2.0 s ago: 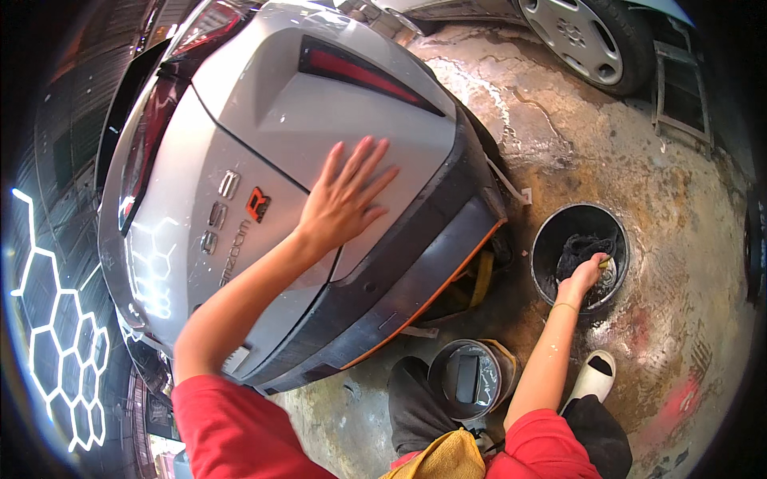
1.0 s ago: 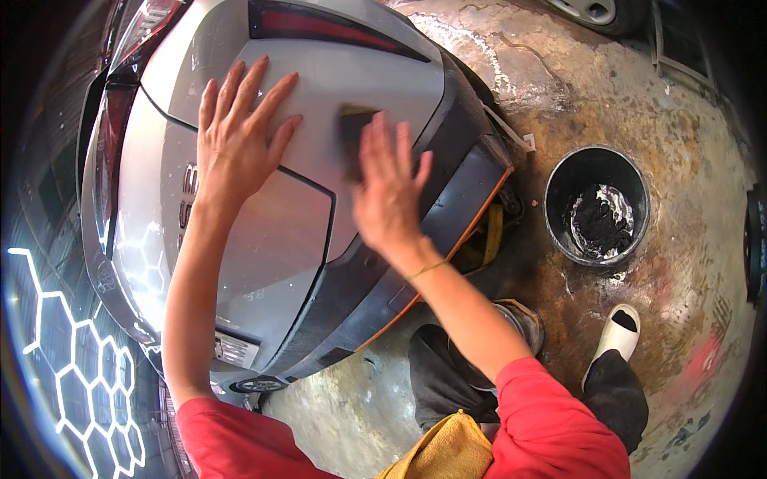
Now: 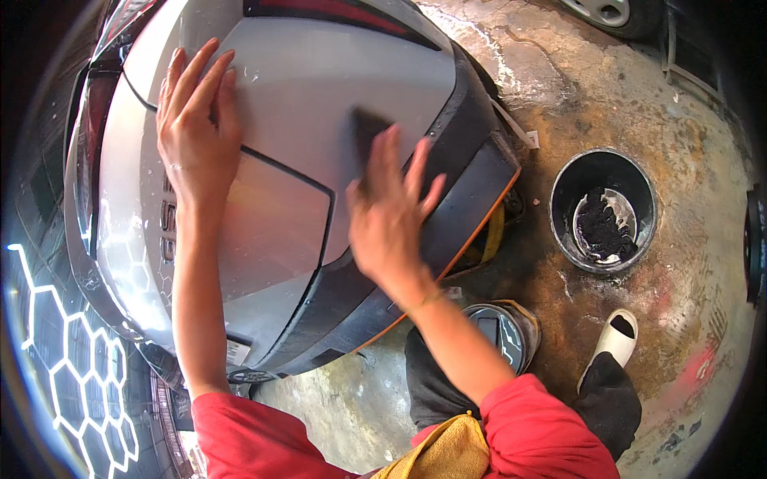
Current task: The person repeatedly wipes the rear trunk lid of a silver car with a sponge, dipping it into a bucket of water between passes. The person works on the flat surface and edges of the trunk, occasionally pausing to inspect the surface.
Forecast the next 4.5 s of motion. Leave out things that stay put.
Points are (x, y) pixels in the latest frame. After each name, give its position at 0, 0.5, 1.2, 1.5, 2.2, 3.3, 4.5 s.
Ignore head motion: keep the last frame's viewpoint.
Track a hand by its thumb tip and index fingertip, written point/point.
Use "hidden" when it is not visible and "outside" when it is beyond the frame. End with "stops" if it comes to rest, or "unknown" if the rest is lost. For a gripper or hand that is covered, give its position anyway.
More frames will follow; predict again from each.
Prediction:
dark sandpaper sheet with yellow sponge pad: (370, 144) (443, 93) (383, 101) (356, 134) (534, 140) (545, 121) (441, 80)
left hand: (223, 75)/(229, 54) (229, 73)/(234, 53) (230, 73)/(234, 56) (240, 72)/(241, 50) (397, 116)/(409, 80) (380, 107)/(385, 67) (303, 116)/(308, 70)
right hand: (362, 173)/(395, 130) (407, 130)/(439, 104) (377, 124)/(416, 92) (352, 170)/(388, 124) (536, 147)/(514, 134) (535, 127)/(520, 131) (435, 93)/(445, 83)

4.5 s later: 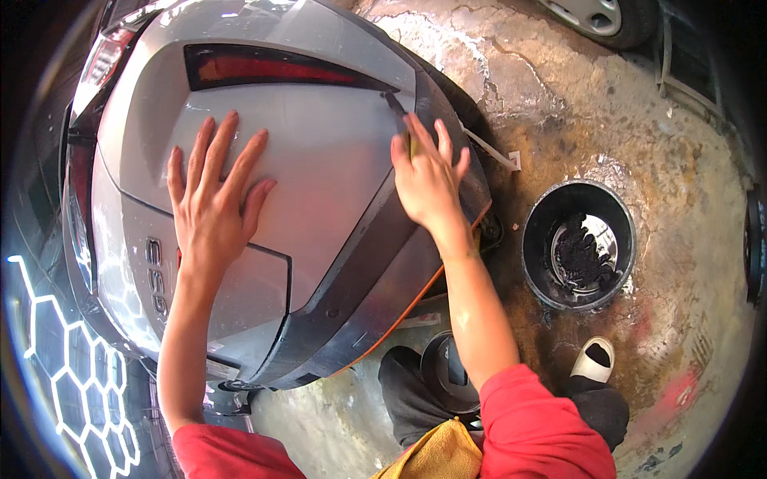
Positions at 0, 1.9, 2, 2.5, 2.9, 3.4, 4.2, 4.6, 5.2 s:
dark sandpaper sheet with yellow sponge pad: (401, 120) (388, 136) (383, 144) (369, 154) (543, 101) (493, 102) (396, 128) (500, 81) (465, 96)
right hand: (393, 137)/(409, 120) (384, 160)/(402, 128) (378, 178)/(396, 142) (366, 191)/(383, 151) (561, 116)/(540, 103) (502, 110)/(474, 120) (384, 168)/(400, 136) (506, 81)/(480, 100) (453, 107)/(449, 136)

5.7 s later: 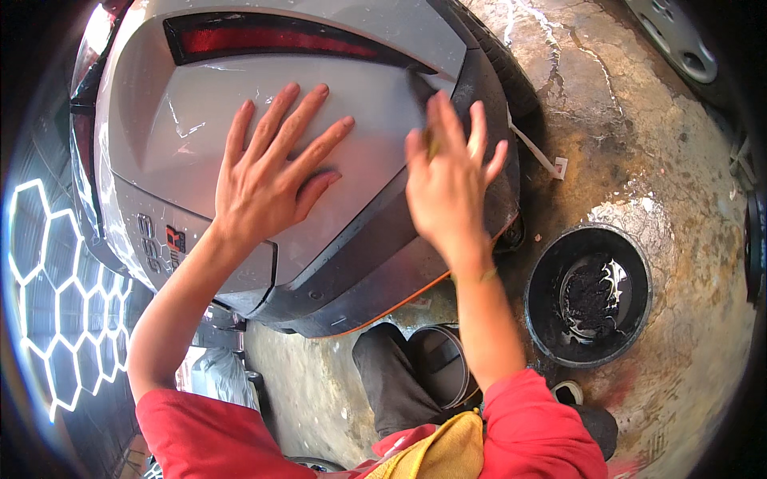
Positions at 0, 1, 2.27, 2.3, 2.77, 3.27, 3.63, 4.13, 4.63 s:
dark sandpaper sheet with yellow sponge pad: (424, 105) (560, 127) (431, 123) (425, 123) (326, 238) (559, 296) (546, 261) (507, 236) (495, 242)
left hand: (322, 170)/(350, 118) (380, 179)/(407, 139) (271, 101)/(256, 56) (272, 100)/(257, 56) (274, 99)/(263, 58) (172, 467)/(185, 468) outside unknown
right hand: (413, 129)/(440, 103) (555, 135)/(544, 117) (385, 160)/(435, 129) (392, 153)/(441, 124) (323, 258)/(356, 223) (528, 286)/(539, 268) (517, 261)/(526, 240) (485, 247)/(476, 228) (476, 250)/(470, 235)

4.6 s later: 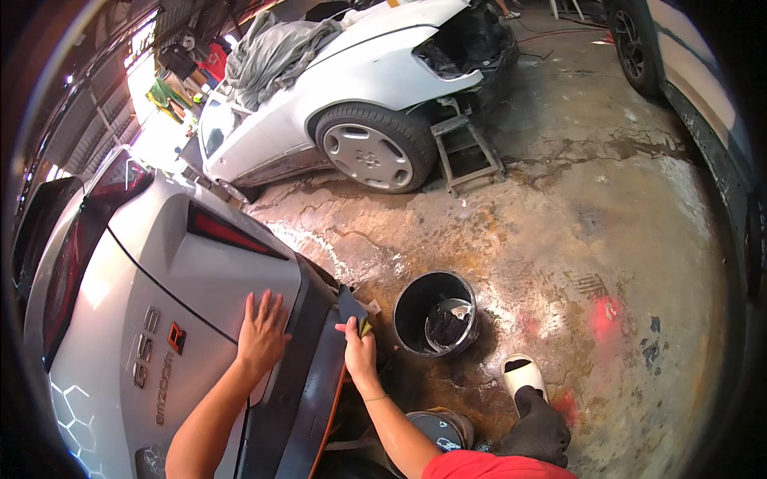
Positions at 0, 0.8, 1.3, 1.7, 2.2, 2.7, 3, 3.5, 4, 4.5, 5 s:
dark sandpaper sheet with yellow sponge pad: (354, 311) (368, 302) (363, 308) (359, 311) (361, 314) (358, 315) (363, 315) (364, 319) (354, 328) stops
left hand: (287, 337)/(283, 308) (290, 348)/(284, 318) (277, 391)/(267, 354) (271, 382)/(261, 342) (263, 380)/(252, 342) (266, 410)/(258, 373) (259, 367)/(244, 327) (257, 387)/(246, 351) (266, 412)/(259, 380) (266, 407)/(262, 376) (259, 403)/(258, 374)
right hand: (348, 316)/(342, 325) (366, 309)/(353, 318) (361, 313)/(348, 322) (357, 317)/(346, 327) (359, 319)/(348, 329) (356, 319)/(345, 328) (361, 318)/(350, 327) (360, 324)/(349, 332) (352, 330)/(342, 339) stops

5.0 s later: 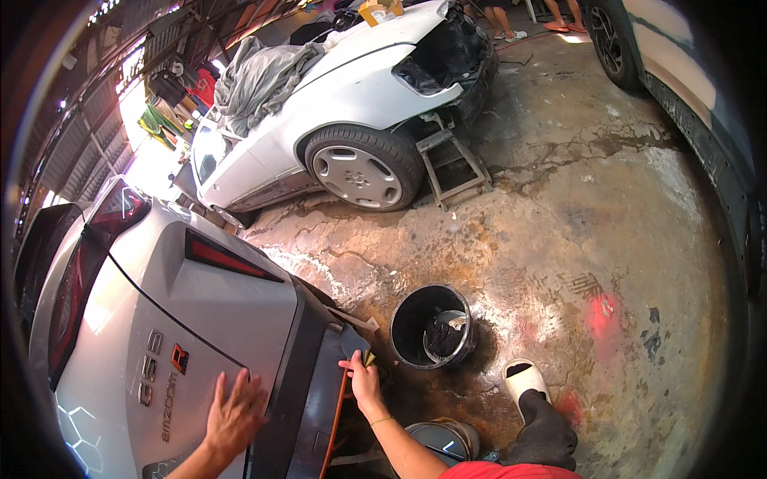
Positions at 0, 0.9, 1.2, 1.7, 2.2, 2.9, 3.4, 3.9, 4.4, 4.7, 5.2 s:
dark sandpaper sheet with yellow sponge pad: (355, 346) (361, 345) (361, 347) (287, 362) (257, 402) (248, 410) (325, 367) (330, 371) (311, 373) stops
left hand: (264, 421)/(261, 393) (266, 434)/(266, 411) (255, 403)/(255, 378) (209, 310)/(204, 287) (207, 307)/(203, 287) (204, 335)/(202, 309) (253, 384)/(255, 363) (253, 391)/(258, 382) (255, 398)/(256, 384) (241, 377)/(244, 363) (249, 388)/(251, 375)
right hand: (355, 350)/(346, 359) (359, 347)/(350, 354) (360, 347)/(347, 358) (283, 374)/(285, 355) (261, 420)/(258, 385) (255, 423)/(252, 390) (315, 375)/(310, 367) (329, 379)/(317, 377) (311, 381)/(298, 382) (309, 387)/(300, 384) (308, 387)/(298, 387)

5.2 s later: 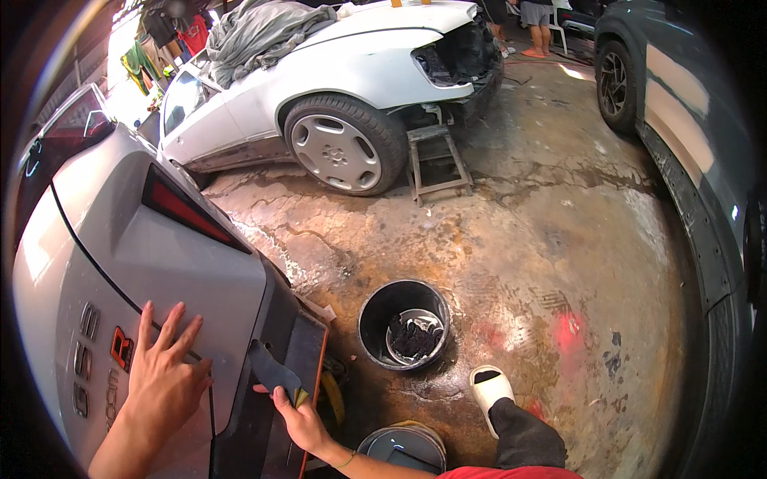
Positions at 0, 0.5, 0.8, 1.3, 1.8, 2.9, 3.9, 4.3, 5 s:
dark sandpaper sheet with yellow sponge pad: (277, 372) (256, 378) (235, 383) (222, 390) (214, 381) (264, 374) (242, 381) (219, 389) (285, 359)
left hand: (207, 386)/(209, 369) (207, 384)/(208, 368) (210, 389)/(213, 368) (206, 382)/(205, 366) (199, 372)/(203, 363) (211, 388)/(213, 366) (183, 330)/(187, 306) (177, 343)/(180, 318) (206, 393)/(207, 364)
right hand: (275, 386)/(260, 383) (258, 391)/(251, 372) (245, 397)/(235, 370) (234, 412)/(228, 376) (221, 411)/(216, 368) (265, 385)/(259, 367) (248, 402)/(239, 365) (229, 416)/(224, 373) (286, 374)/(290, 397)

